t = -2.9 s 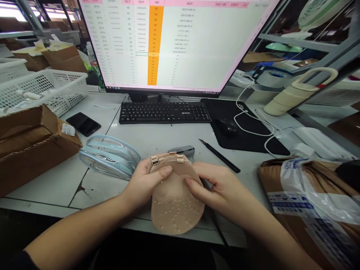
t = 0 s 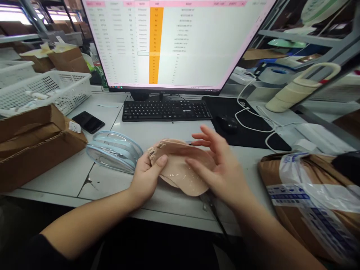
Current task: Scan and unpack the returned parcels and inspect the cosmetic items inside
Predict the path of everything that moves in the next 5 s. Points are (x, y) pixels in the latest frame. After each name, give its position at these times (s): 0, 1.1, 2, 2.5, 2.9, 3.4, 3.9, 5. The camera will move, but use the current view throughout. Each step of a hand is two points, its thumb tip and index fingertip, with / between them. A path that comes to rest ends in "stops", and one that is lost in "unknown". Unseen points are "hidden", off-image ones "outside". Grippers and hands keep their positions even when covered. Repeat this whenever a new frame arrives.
beige silicone bra cups: (181, 167) (149, 153) (144, 152) hidden hidden hidden hidden hidden
clear zip case with light blue trim: (114, 152) (114, 152) (132, 172) (140, 169) (136, 156) (125, 159) (129, 158) (129, 151)
left hand: (168, 154)/(168, 143) (123, 167)/(123, 159) (123, 168)/(121, 161) (125, 172)/(125, 146) (102, 187)/(99, 144) (113, 160)/(128, 149) (119, 162)/(132, 153) (106, 179)/(80, 151)
right hand: (189, 155)/(194, 128) (163, 181)/(143, 158) (150, 165)/(146, 166) (161, 173)/(156, 163) (155, 174)/(164, 134) (145, 200)/(145, 194) (165, 196)/(154, 193) (170, 183)/(168, 189)

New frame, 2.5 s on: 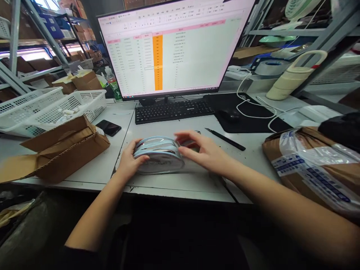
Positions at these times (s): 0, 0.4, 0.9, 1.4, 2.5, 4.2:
clear zip case with light blue trim: (159, 155) (159, 139) (148, 145) (151, 145) (148, 144) (165, 146)
open brown cardboard box: (69, 151) (69, 151) (69, 151) (69, 151) (69, 151) (76, 145)
left hand: (149, 154)/(145, 139) (141, 154)/(130, 133) (139, 146)/(150, 137) (144, 148)/(152, 141) (138, 158)/(114, 143) (60, 159)/(59, 150)
right hand: (177, 153)/(172, 147) (175, 144)/(176, 121) (169, 165)/(169, 159) (183, 160)/(175, 160) (185, 156)/(184, 161) (166, 155)/(163, 136)

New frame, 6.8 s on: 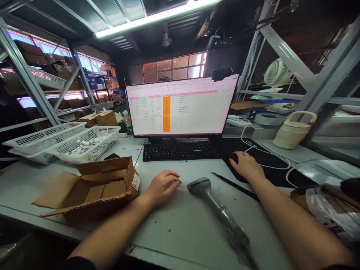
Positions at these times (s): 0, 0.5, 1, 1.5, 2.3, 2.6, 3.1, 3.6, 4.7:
left hand: (179, 178)/(182, 181) (176, 177)/(180, 180) (177, 180)/(182, 183) (177, 180)/(181, 184) (176, 166)/(177, 167) (177, 168)/(178, 170) (177, 169)/(178, 171) (178, 169)/(178, 171) (165, 163)/(157, 155)

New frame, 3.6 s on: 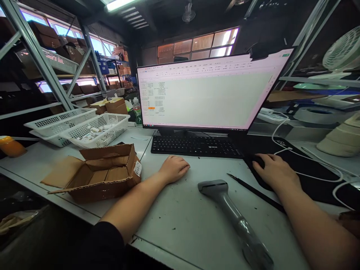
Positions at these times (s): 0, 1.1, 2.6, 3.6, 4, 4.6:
left hand: (188, 167)/(189, 169) (174, 158)/(167, 149) (174, 157)/(169, 146) (178, 160)/(172, 149) (176, 158)/(170, 145) (175, 158)/(171, 148)

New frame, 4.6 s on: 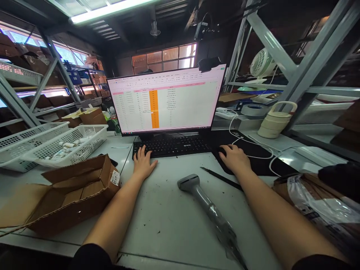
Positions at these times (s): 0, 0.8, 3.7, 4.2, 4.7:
black plastic parcel with white label: (342, 178) (342, 178) (342, 178) (342, 178) outside
left hand: (155, 161)/(151, 152) (155, 161)/(151, 152) outside (155, 213)/(168, 196) (187, 251)/(192, 205)

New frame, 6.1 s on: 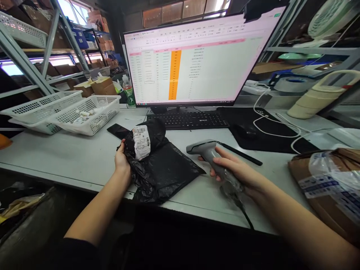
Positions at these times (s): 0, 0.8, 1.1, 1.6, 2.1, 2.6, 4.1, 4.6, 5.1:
black plastic parcel with white label: (159, 164) (151, 168) (152, 167) (152, 170) (153, 169) (153, 170) (151, 168) (154, 168) (155, 168)
gray barcode scanner: (216, 164) (184, 152) (190, 153) (189, 157) (198, 164) (187, 160) (210, 163) stops
left hand: (124, 141)/(128, 137) (113, 141)/(119, 133) (112, 140)/(126, 131) (112, 138)/(130, 130) (110, 138)/(122, 127) (139, 135)/(139, 121) (130, 131)/(125, 136) (127, 130)/(125, 136) (127, 130)/(127, 135)
right hand: (209, 156)/(204, 146) (178, 149)/(172, 125) (187, 152)/(179, 128) (186, 154)/(176, 138) (200, 165)/(183, 146) (185, 167)/(181, 139) (222, 129)/(218, 125) (210, 125)/(209, 121) (224, 140)/(222, 130)

